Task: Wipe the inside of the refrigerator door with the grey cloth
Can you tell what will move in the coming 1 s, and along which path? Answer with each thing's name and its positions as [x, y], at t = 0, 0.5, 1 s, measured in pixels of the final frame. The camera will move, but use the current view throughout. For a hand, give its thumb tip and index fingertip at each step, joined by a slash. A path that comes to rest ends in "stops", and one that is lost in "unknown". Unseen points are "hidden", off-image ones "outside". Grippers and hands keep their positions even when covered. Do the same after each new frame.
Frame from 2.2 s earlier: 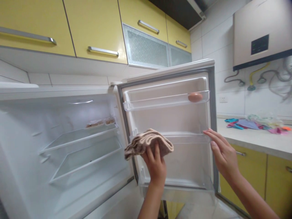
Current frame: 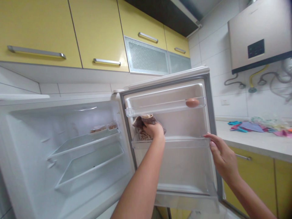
grey-brown patterned cloth: [147, 127] [163, 122] [185, 123]
left hand: [154, 123]/[145, 121] [171, 126]/[164, 117] [188, 125]/[189, 121]

